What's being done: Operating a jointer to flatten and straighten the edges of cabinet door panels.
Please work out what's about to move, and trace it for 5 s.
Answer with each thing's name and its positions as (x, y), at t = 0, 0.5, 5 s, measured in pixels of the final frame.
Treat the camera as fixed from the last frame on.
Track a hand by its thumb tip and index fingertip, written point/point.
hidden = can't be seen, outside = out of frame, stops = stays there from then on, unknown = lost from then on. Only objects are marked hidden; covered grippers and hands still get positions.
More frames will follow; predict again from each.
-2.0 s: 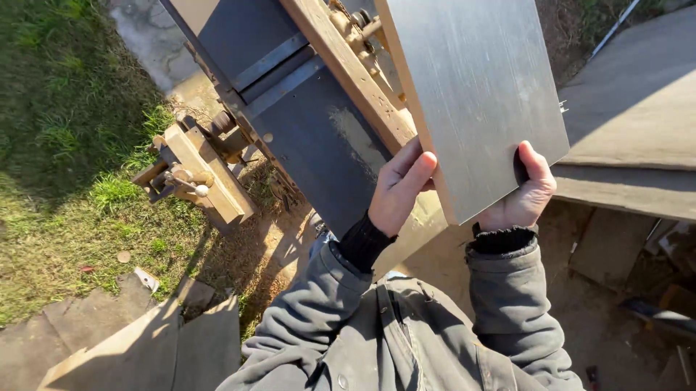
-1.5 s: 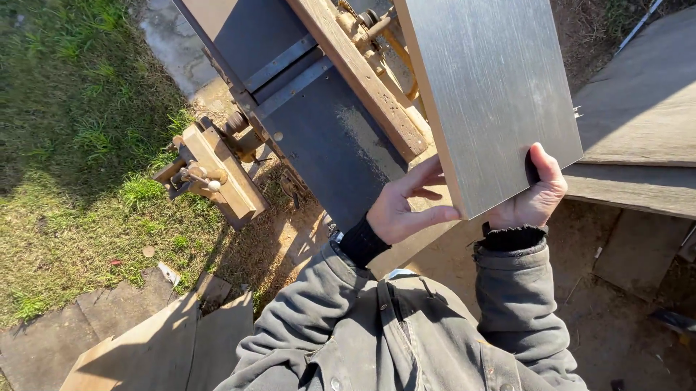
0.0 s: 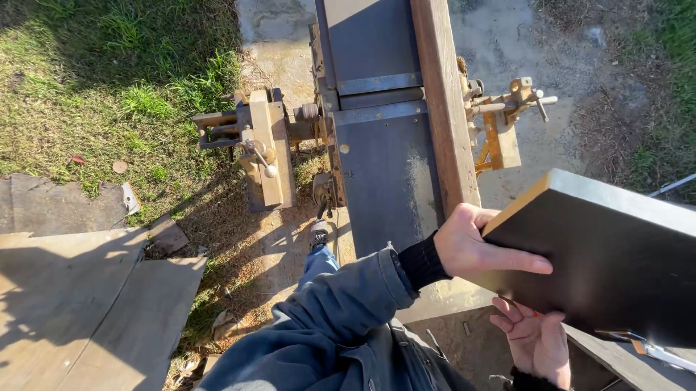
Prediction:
black cabinet door panel with two hinges: (593, 266) (622, 315) (494, 156)
left hand: (536, 273)/(541, 244) (548, 310)/(556, 283) (485, 224)/(460, 180)

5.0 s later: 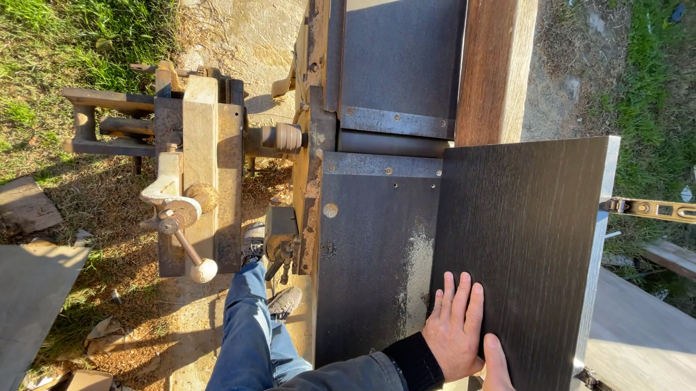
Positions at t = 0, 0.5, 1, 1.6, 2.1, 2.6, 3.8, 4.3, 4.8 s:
black cabinet door panel with two hinges: (522, 266) outside outside (494, 282) (505, 250) (513, 249) (533, 195) (544, 155) (544, 116)
left hand: (490, 345)/(474, 285) outside (505, 380)/(520, 346) (458, 325)/(468, 272) (476, 335)/(470, 292) (474, 324)/(466, 281) (486, 275)/(473, 235) (491, 238)/(477, 197) (496, 211)/(481, 170)

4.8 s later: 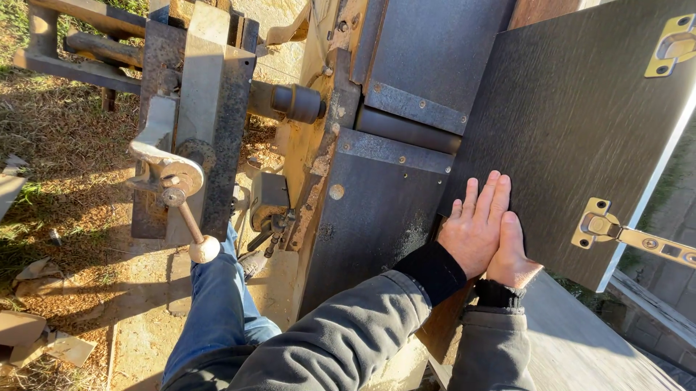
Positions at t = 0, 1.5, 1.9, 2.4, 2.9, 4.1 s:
black cabinet door panel with two hinges: (576, 136) (571, 79) (569, 73) (571, 69) (577, 66) (581, 54)
left hand: (504, 221)/(501, 178) (529, 171)/(524, 125) (532, 164)/(528, 118) (532, 159)/(529, 112) (536, 158)/(533, 108) (541, 147)/(539, 98)
right hand: (506, 219)/(532, 199) (532, 167)/(557, 145) (536, 160)/(529, 137) (537, 154)/(526, 129) (543, 151)/(580, 131) (547, 140)/(575, 116)

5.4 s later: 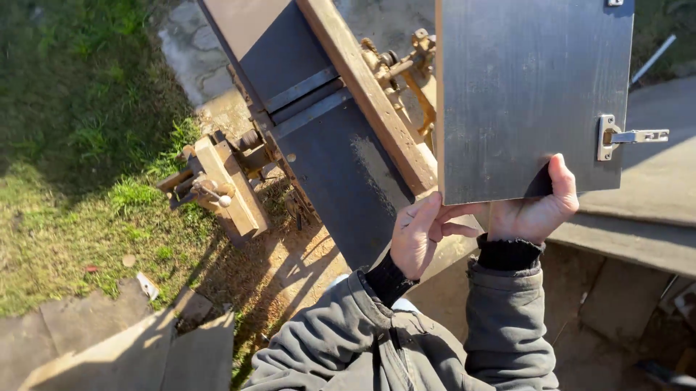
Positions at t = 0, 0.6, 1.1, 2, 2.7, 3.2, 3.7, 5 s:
black cabinet door panel with two hinges: (533, 87) (657, 334) outside outside outside outside outside outside
left hand: (429, 194)/(465, 192) (552, 299)/(568, 306) outside outside outside outside outside outside
right hand: (564, 161)/(555, 133) outside outside outside outside outside outside outside

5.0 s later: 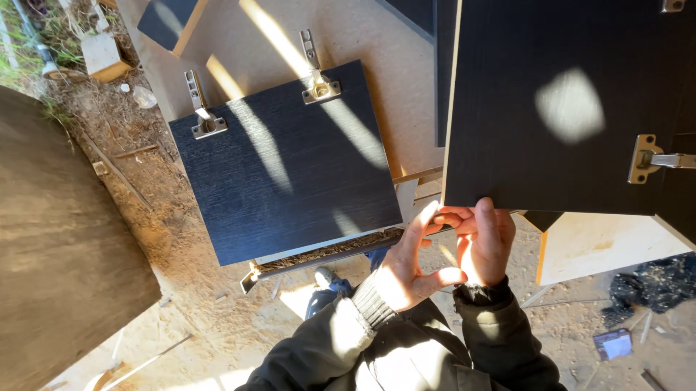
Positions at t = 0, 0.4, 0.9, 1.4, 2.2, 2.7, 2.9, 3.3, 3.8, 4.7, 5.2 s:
black cabinet door panel with two hinges: (560, 92) (544, 87) (544, 87) hidden hidden hidden hidden hidden hidden hidden hidden
black cabinet door panel with two hinges: (286, 163) (286, 163) (304, 162) (270, 232) outside outside outside outside outside outside outside
left hand: (462, 283)/(431, 200) (434, 268)/(421, 222) (286, 229)/(301, 213) (224, 341)/(225, 319) outside outside outside outside outside outside outside
right hand: (489, 203)/(465, 204) (478, 208)/(453, 202) (384, 206)/(381, 201) (353, 280)/(342, 261) outside outside outside outside outside outside outside

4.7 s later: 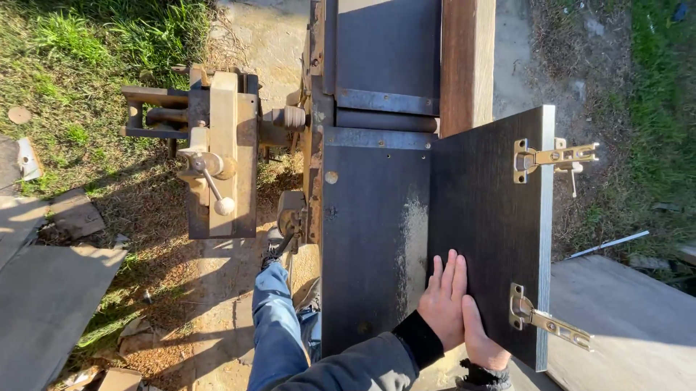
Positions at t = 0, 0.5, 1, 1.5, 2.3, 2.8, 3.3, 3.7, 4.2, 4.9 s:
black cabinet door panel with two hinges: (489, 234) (498, 228) (506, 228) (505, 224) (500, 211) (647, 333) (542, 365) (489, 276) (489, 245) (512, 235)
left hand: (468, 306)/(456, 262) (471, 296)/(455, 248) (474, 294)/(456, 245) (473, 292)/(456, 243) (479, 306)/(459, 244) outside/(560, 372) (530, 282)/(539, 221) (521, 245)/(503, 163) (476, 370)/(463, 297) (481, 304)/(470, 262)
right hand: (468, 301)/(490, 280) (473, 300)/(461, 288) (478, 310)/(464, 299) (478, 297)/(463, 289) (498, 302)/(531, 278) outside unknown

